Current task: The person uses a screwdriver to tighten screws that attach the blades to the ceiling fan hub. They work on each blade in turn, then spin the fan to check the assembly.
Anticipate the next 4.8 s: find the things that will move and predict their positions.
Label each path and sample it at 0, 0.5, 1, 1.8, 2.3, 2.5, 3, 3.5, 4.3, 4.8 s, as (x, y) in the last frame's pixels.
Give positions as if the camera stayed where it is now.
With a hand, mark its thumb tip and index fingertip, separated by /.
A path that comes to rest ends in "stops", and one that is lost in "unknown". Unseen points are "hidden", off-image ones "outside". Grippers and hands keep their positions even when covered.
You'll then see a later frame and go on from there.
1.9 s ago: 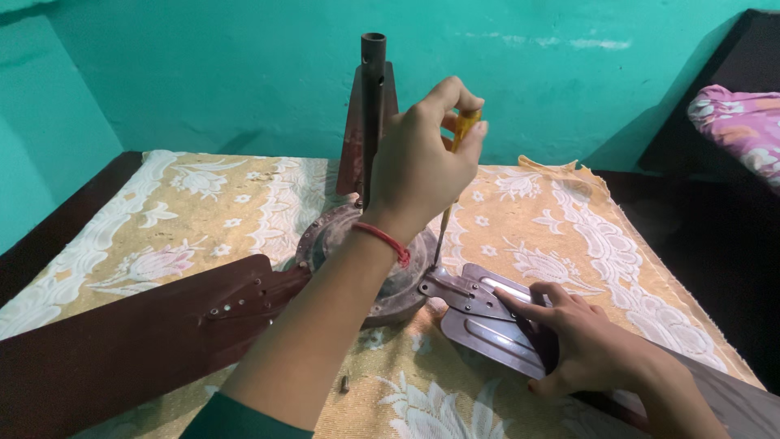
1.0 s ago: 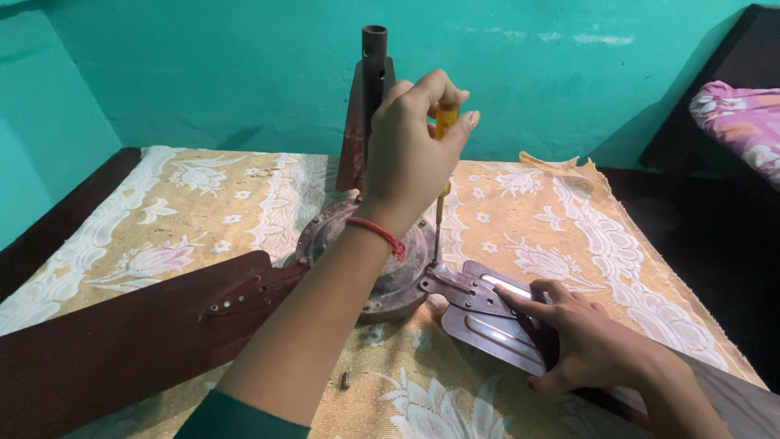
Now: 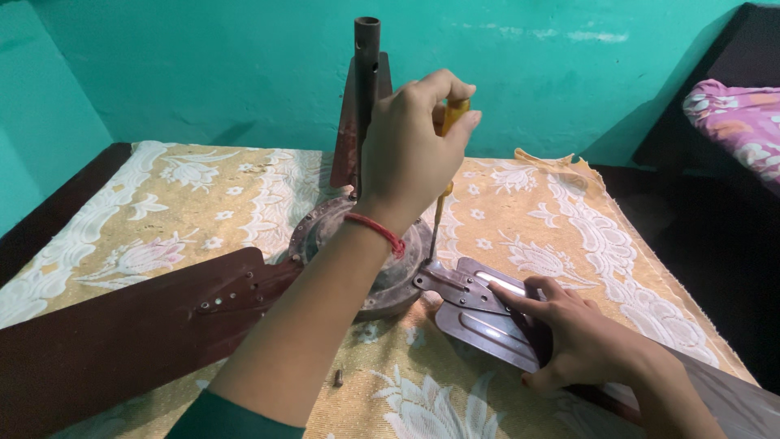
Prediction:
left hand: (477, 112)/(466, 96) (482, 101)/(480, 84) (471, 108)/(467, 87) (467, 110)/(460, 92) (471, 109)/(462, 92) (476, 113)/(463, 99) (492, 118)/(480, 99) (477, 117)/(457, 102) (491, 117)/(476, 102) (471, 115)/(468, 95)

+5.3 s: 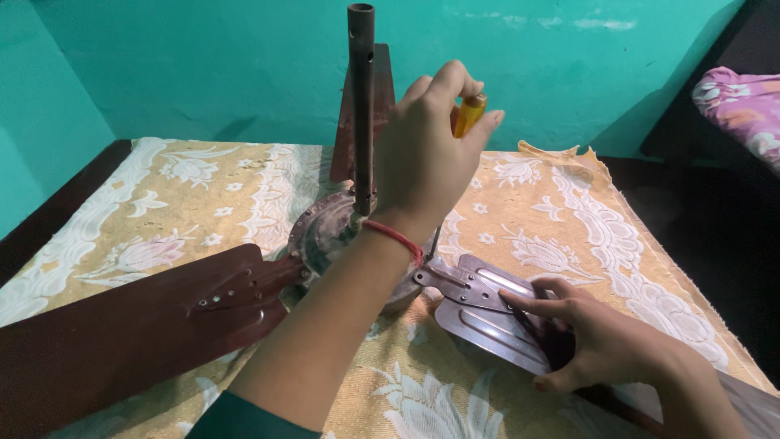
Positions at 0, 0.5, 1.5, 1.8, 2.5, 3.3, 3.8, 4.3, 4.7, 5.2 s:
yellow-handled screwdriver: (452, 177) (450, 179) (446, 180) (452, 181) (457, 179) (430, 175) (433, 178) stops
left hand: (493, 118)/(467, 100) (489, 111)/(479, 86) (479, 112)/(467, 94) (490, 108)/(489, 82) (496, 118)/(500, 81) (447, 107)/(430, 83) (452, 115)/(438, 86) (454, 114)/(440, 86) (459, 118)/(445, 90) (464, 116)/(449, 89)

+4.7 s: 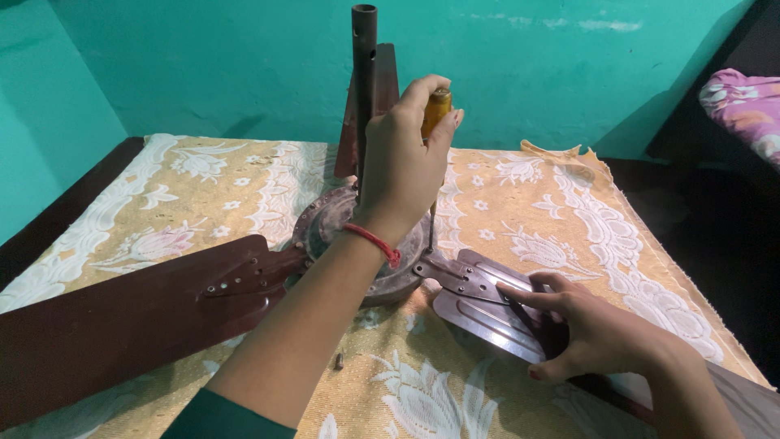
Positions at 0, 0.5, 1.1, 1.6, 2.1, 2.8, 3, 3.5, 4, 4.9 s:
yellow-handled screwdriver: (436, 172) (438, 171) (451, 171) (444, 171) (459, 173) (448, 174) (452, 175) (461, 179) (450, 169) (431, 173)
left hand: (459, 111)/(446, 84) (463, 109)/(450, 82) (498, 112)/(469, 89) (474, 110)/(452, 88) (498, 114)/(494, 84) (484, 113)/(470, 92) (494, 119)/(481, 94) (509, 125)/(507, 96) (495, 109)/(478, 90) (459, 100)/(433, 85)

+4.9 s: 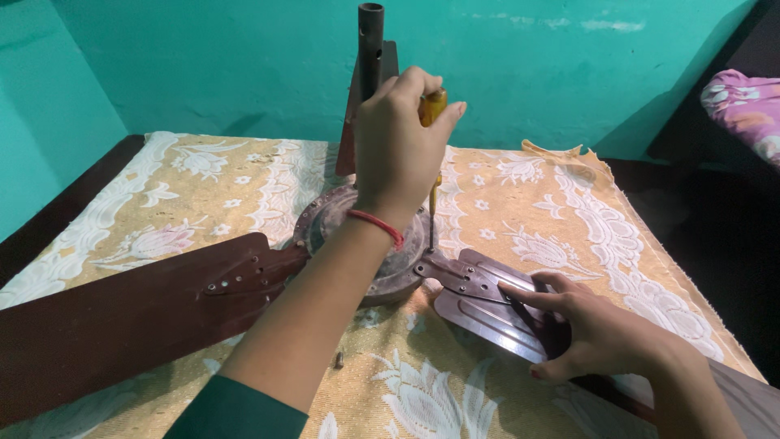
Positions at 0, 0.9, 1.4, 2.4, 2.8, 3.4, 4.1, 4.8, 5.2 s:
yellow-handled screwdriver: (435, 174) (451, 172) (442, 169) (455, 173) (440, 171) (439, 173) (480, 119) (437, 168) (440, 172)
left hand: (463, 102)/(437, 86) (488, 109)/(479, 85) (478, 112)/(456, 90) (490, 123)/(481, 99) (468, 107)/(460, 85) (463, 113)/(446, 93) (498, 122)/(474, 97) (463, 115)/(436, 93) (467, 119)/(453, 90)

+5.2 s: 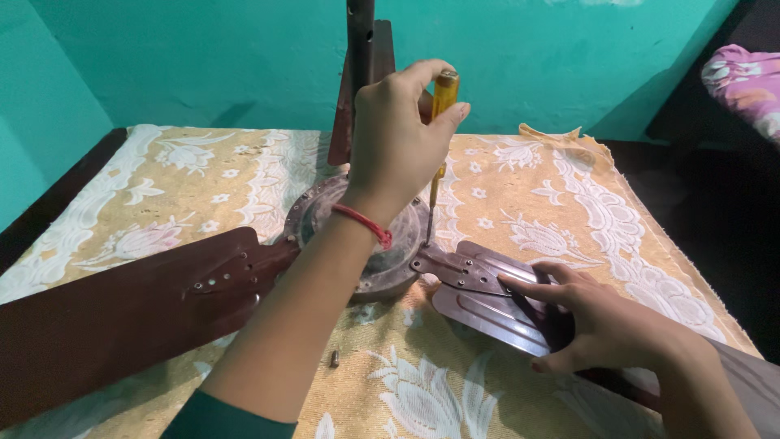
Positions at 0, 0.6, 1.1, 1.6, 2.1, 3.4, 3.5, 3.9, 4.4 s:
yellow-handled screwdriver: (440, 161) (410, 132) (287, 225) (283, 261) (285, 261) (299, 278) (298, 277) (309, 276) (344, 234)
glossy brown fan blade: (517, 312) (523, 309) (577, 312) stops
left hand: (467, 104)/(452, 73) (412, 77)/(397, 43) (237, 176)/(220, 151) (261, 198)/(256, 178) (260, 200)/(253, 180) (299, 216)/(288, 187) (301, 216)/(284, 182) (325, 236)/(333, 220) (383, 310)/(347, 225)
right hand: (534, 376)/(506, 280) (532, 371)/(504, 273) (443, 380)/(413, 339) (430, 394)/(397, 360) (377, 372)/(357, 356) (371, 371)/(345, 353) (371, 370)/(346, 352) (466, 278)/(463, 255) (466, 319)/(463, 301)

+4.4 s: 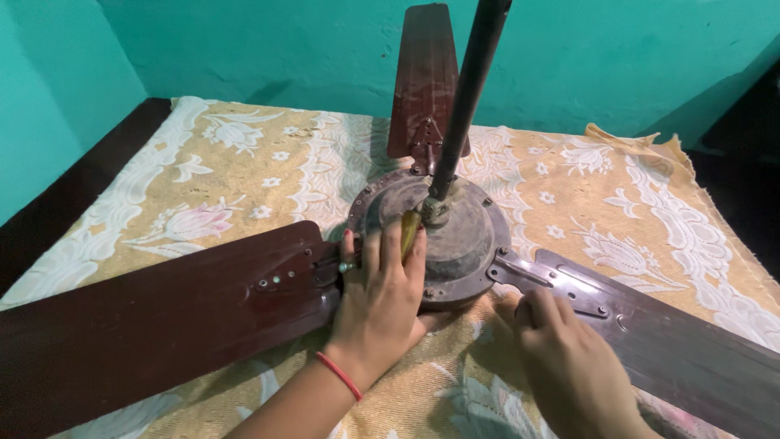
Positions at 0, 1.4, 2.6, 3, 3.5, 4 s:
yellow-handled screwdriver: (408, 234) (406, 235) (384, 251) (380, 248) (378, 246) (372, 242)
left hand: (442, 318)/(414, 226) (458, 323)/(413, 226) (410, 245)/(383, 199) (404, 239)/(374, 191) (402, 241)/(372, 189) (398, 237)/(361, 185)
right hand: (532, 337)/(529, 316) (524, 343)/(520, 330) (504, 295)/(500, 271) (495, 292)/(498, 280) (504, 267)/(502, 253) (507, 271)/(498, 257)

